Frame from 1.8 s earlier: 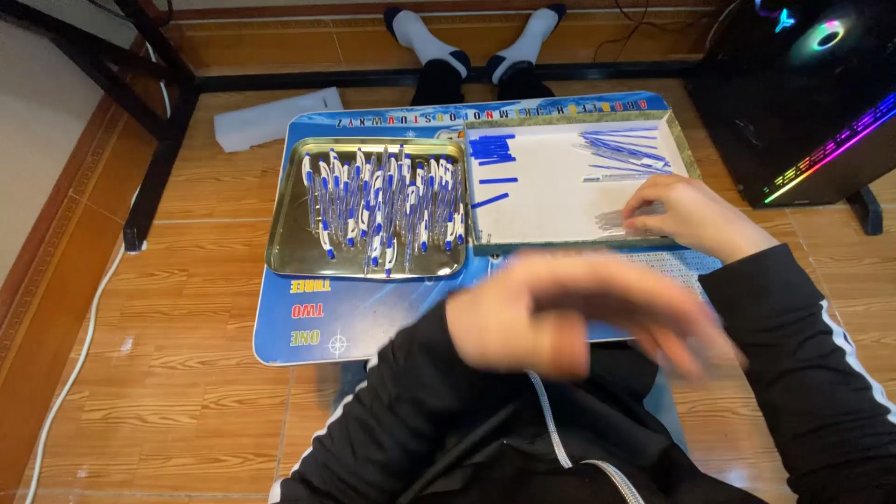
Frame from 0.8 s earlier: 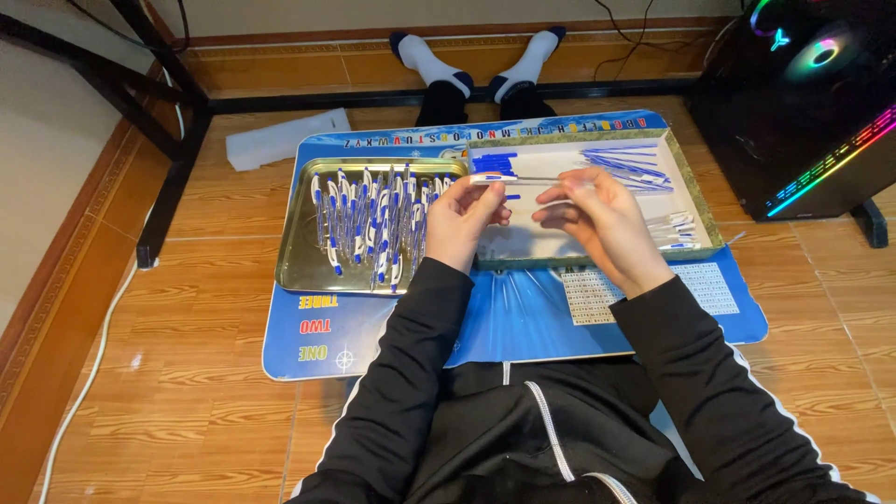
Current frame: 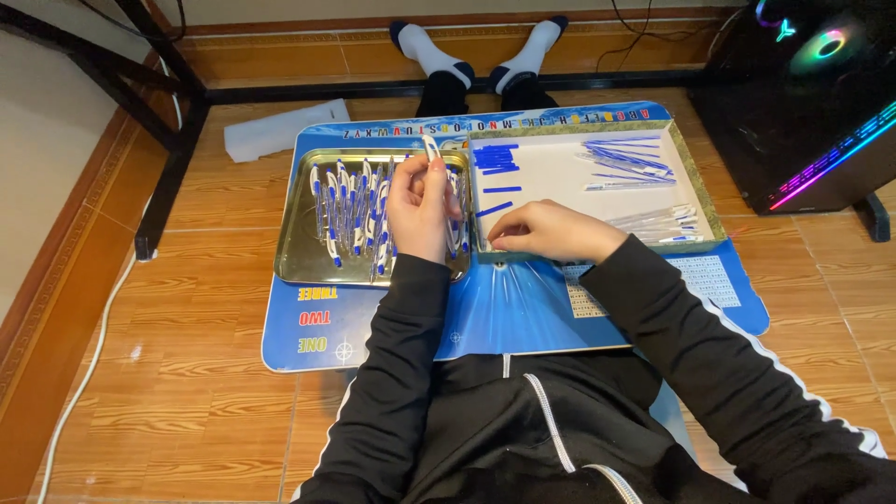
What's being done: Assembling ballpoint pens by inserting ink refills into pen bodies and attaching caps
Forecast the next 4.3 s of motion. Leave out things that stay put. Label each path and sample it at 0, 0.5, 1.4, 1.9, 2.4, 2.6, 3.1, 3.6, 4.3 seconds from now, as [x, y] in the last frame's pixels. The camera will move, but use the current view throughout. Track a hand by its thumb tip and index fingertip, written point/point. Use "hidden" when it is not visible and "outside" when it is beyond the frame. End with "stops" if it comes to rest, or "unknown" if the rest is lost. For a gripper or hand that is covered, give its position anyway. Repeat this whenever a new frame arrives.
clear pen barrel with white clip: [441, 179] [454, 191] [471, 193] [482, 213] [484, 210] [487, 206] [487, 205] [485, 204] [468, 192]
small metal spring: hidden hidden [510, 222] [503, 190] [504, 186] hidden hidden hidden hidden
left hand: [436, 162]/[435, 159] [450, 171]/[449, 167] [486, 193]/[486, 162] [511, 201]/[504, 195] [510, 198]/[504, 192] [514, 198]/[507, 190] [514, 194]/[510, 187] [513, 201]/[507, 188] [493, 177]/[490, 166]
right hand: [497, 244]/[491, 242] [499, 252]/[501, 251] [516, 222]/[507, 215] [514, 189]/[508, 184] [516, 182]/[512, 181] [517, 177]/[513, 177] [521, 179]/[512, 173] [512, 184]/[506, 174] [598, 173]/[598, 156]

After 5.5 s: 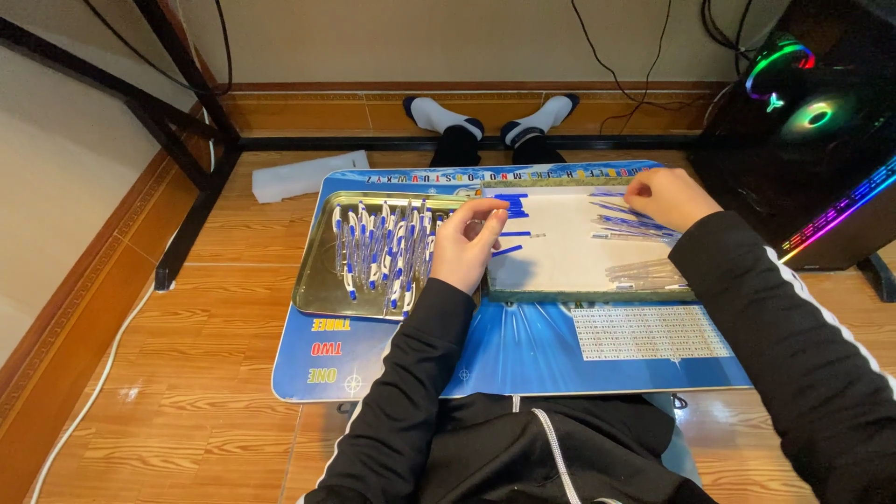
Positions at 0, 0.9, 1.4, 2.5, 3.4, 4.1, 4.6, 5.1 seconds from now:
clear pen barrel with white clip: [479, 228] [505, 247] [474, 241] [503, 246] [500, 243] [497, 249] [510, 250] [507, 246]
blue ink refill: [627, 200] [564, 233] [515, 236] [573, 208] hidden hidden hidden hidden
blue pen plunger cap: [507, 251] [507, 251] [507, 251] hidden hidden [540, 229] [545, 226] [538, 222]
left hand: [503, 213]/[505, 202] [530, 242]/[530, 237] [486, 214]/[484, 211] [528, 239]/[527, 234] [522, 236]/[519, 229] [522, 236]/[523, 228] [534, 244]/[533, 229] [529, 242]/[526, 230]
right hand: [630, 202]/[630, 200] [586, 216]/[576, 216] [549, 254]/[533, 238] [565, 211]/[560, 214] [520, 261]/[519, 259] [542, 216]/[535, 219] [545, 216]/[543, 220] [552, 208]/[541, 204]

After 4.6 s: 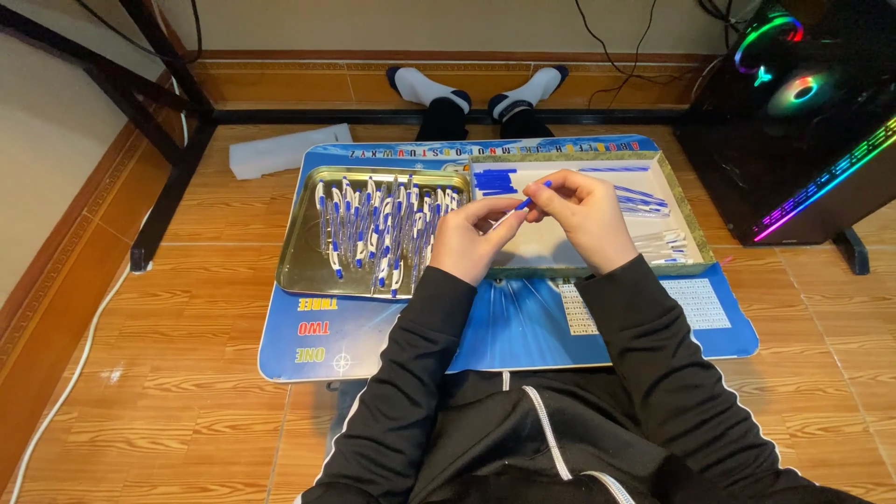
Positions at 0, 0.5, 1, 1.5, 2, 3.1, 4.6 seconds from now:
clear pen barrel with white clip: [497, 223] [493, 220] [499, 219] [503, 212] [508, 193] [511, 165] hidden
blue pen plunger cap: [532, 197] [525, 194] [523, 199] [517, 201] [537, 177] [538, 147] hidden
left hand: [521, 216]/[520, 201] [515, 215]/[513, 203] [519, 216]/[513, 204] [520, 211]/[514, 205] [510, 200]/[507, 185] [509, 172]/[510, 157] [361, 210]/[353, 200]
right hand: [532, 188]/[530, 192] [539, 179]/[528, 175] [534, 186]/[539, 178] [531, 196]/[522, 201] [548, 174]/[541, 173] [567, 117]/[524, 134] [595, 187]/[589, 185]

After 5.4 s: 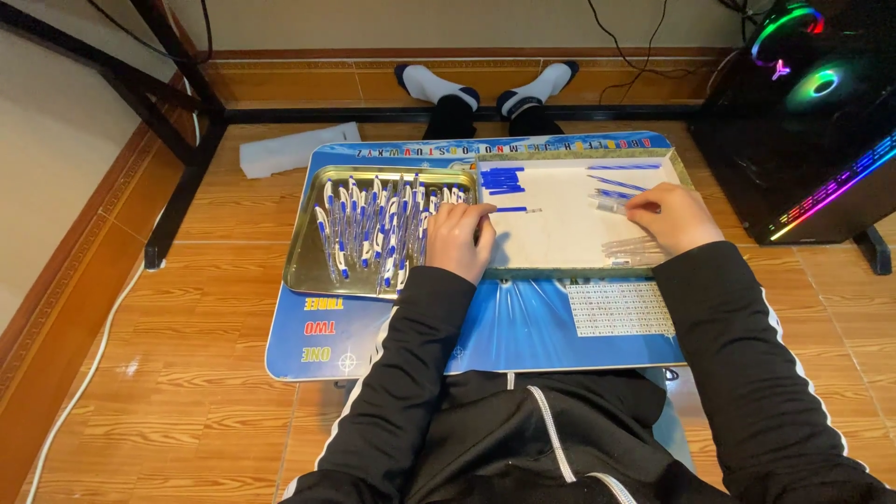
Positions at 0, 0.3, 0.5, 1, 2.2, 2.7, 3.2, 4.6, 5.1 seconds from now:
clear pen barrel with white clip: [627, 209] [574, 181] [542, 186] [506, 194] [492, 197] [482, 190] [490, 210] [485, 201] [486, 201]
left hand: [486, 219]/[494, 211] [499, 221]/[505, 213] [512, 222]/[501, 196] [494, 215]/[496, 202] [481, 214]/[492, 194] [474, 210]/[479, 191] [495, 218]/[490, 205] [491, 210]/[481, 204] [491, 210]/[481, 205]
right hand: [631, 215]/[629, 206] [579, 180]/[581, 173] [549, 181]/[553, 178] [517, 210]/[519, 185] [524, 217]/[520, 203] [534, 214]/[533, 206] [527, 204]/[524, 197] [615, 201]/[612, 191] [622, 199]/[623, 191]

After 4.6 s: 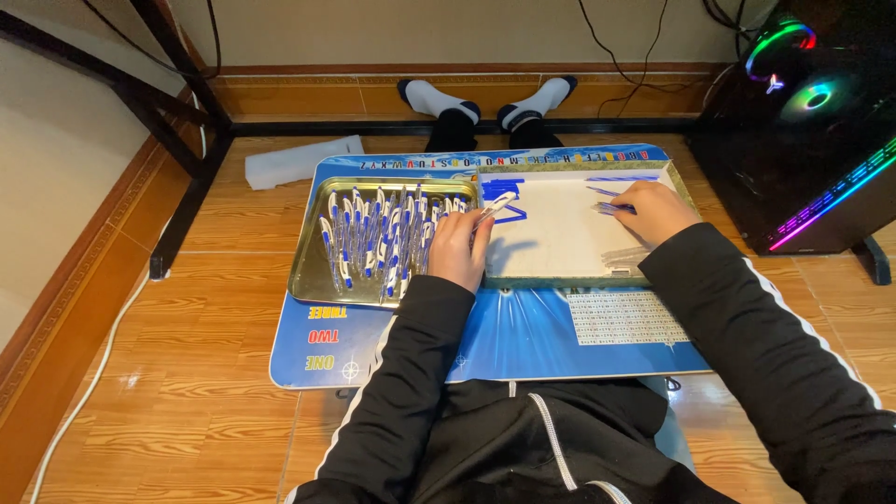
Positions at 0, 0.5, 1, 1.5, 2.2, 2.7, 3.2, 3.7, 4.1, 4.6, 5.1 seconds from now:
clear pen barrel with white clip: [489, 211] [489, 211] [489, 212] [489, 214] [489, 216] [492, 223] [483, 226] [486, 230] [494, 248] [488, 228] [487, 231]
blue ink refill: hidden hidden hidden hidden hidden [614, 194] [593, 204] [539, 223] [544, 223] hidden hidden
bunch of blue ink refills: [616, 204] [615, 201] [620, 203] [617, 184] [614, 185] [628, 183] stops
left hand: [494, 221]/[484, 214] [494, 221]/[484, 215] [494, 222]/[485, 216] [495, 223]/[485, 218] [496, 225]/[487, 220] [502, 228]/[494, 214] [487, 224]/[500, 199] [503, 229]/[495, 223] [514, 239]/[509, 234] [501, 227]/[493, 222] [501, 230]/[493, 224]
right hand: [616, 212]/[613, 203] [623, 210]/[624, 203] [622, 235]/[627, 239] [622, 206]/[625, 202] [640, 197]/[633, 193] [637, 208]/[629, 197] [574, 201]/[566, 196] [561, 225]/[548, 224] [559, 219]/[542, 217] [512, 233]/[498, 216] [500, 234]/[503, 231]

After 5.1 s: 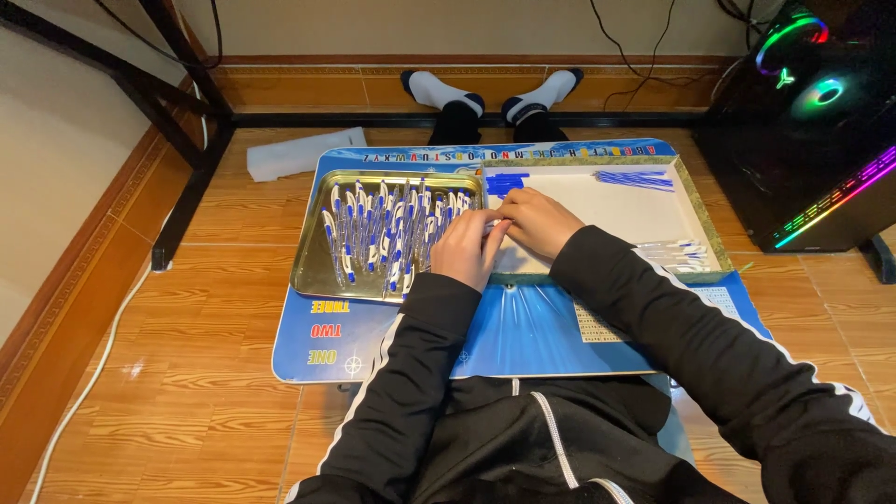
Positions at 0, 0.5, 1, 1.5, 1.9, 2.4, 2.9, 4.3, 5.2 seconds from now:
clear pen barrel with white clip: [491, 224] [491, 227] [494, 227] [494, 229] [494, 227] [487, 227] [490, 226] [492, 221] [437, 173]
blue pen plunger cap: hidden hidden [542, 203] [528, 211] [526, 210] [513, 210] [504, 218] [505, 213] hidden
left hand: [506, 223]/[498, 217] [509, 225]/[499, 219] [511, 226]/[504, 215] [510, 226]/[506, 215] [508, 223]/[506, 215] [504, 221]/[502, 212] [504, 222]/[497, 216] [510, 221]/[497, 213] [442, 171]/[433, 161]
right hand: [505, 227]/[507, 225] [514, 220]/[514, 216] [532, 210]/[528, 202] [524, 215]/[519, 207] [523, 209]/[517, 206] [527, 203]/[523, 200] [515, 223]/[504, 216] [556, 204]/[536, 191] [554, 205]/[535, 198]

